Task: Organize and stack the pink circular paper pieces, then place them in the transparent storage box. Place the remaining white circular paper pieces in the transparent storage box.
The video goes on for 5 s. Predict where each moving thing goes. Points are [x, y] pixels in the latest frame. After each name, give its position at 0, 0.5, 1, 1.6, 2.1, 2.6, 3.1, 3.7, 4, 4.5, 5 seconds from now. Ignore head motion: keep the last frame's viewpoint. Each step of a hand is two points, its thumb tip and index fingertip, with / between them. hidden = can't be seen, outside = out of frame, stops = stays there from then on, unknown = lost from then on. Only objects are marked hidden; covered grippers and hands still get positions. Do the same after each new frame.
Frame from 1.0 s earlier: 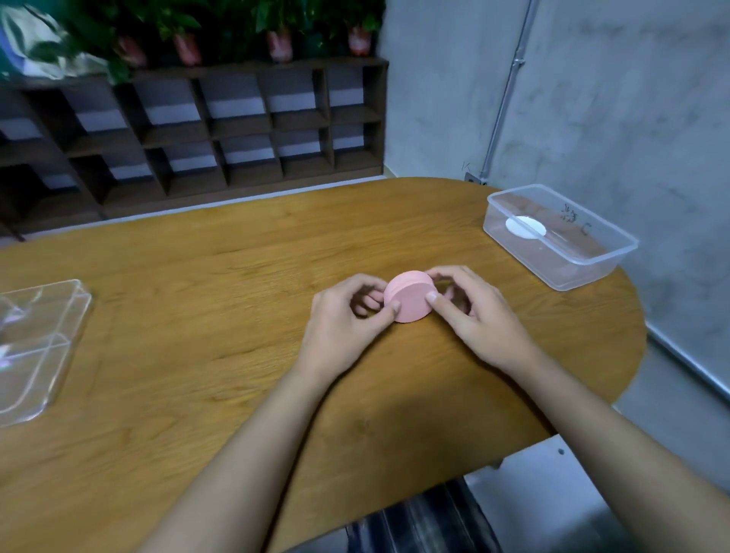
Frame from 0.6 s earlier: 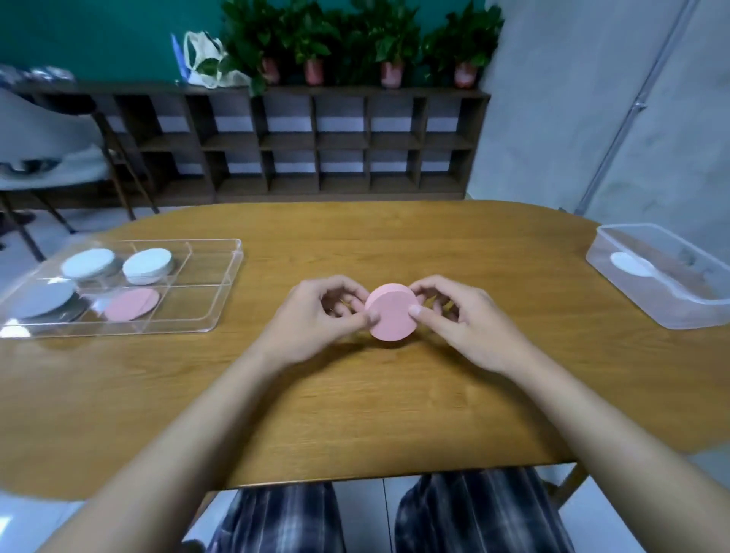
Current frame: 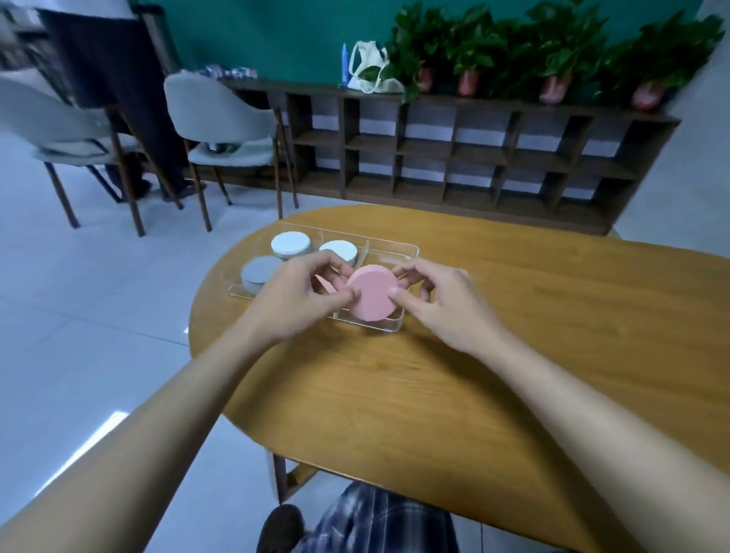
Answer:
stack of pink paper circles: [372, 293] [322, 276] [324, 282] stops
left hand: [354, 295]/[350, 283] [304, 265]/[303, 269] [313, 273]/[308, 266] [515, 312]/[508, 284] [729, 398]/[690, 332] outside outside outside outside outside outside
right hand: [391, 293]/[391, 278] [337, 268]/[338, 269] [339, 271]/[343, 260] [553, 299]/[557, 283] outside outside outside outside outside outside outside

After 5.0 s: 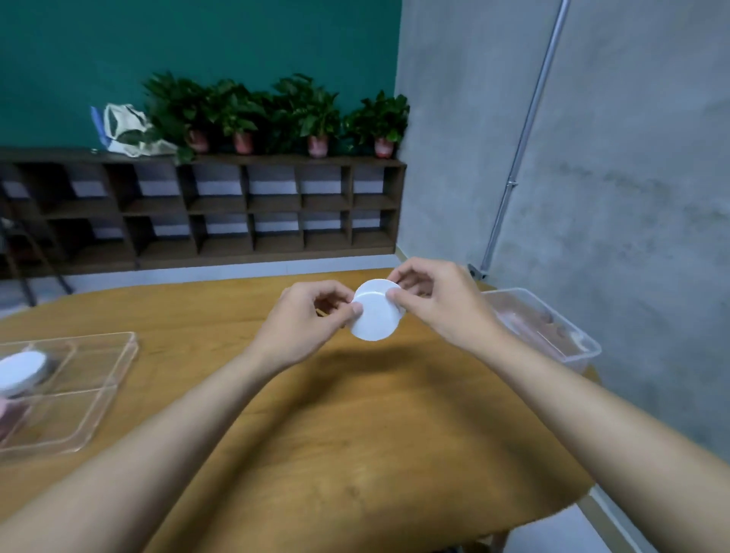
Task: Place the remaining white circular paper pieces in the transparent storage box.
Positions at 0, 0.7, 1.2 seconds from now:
white paper circle: [374, 317] outside outside
white paper circle: [380, 299] [63, 336] outside
left hand: [360, 308]/[358, 311] outside outside
right hand: [391, 294]/[392, 289] [75, 321]/[74, 322] [13, 338]/[14, 338]

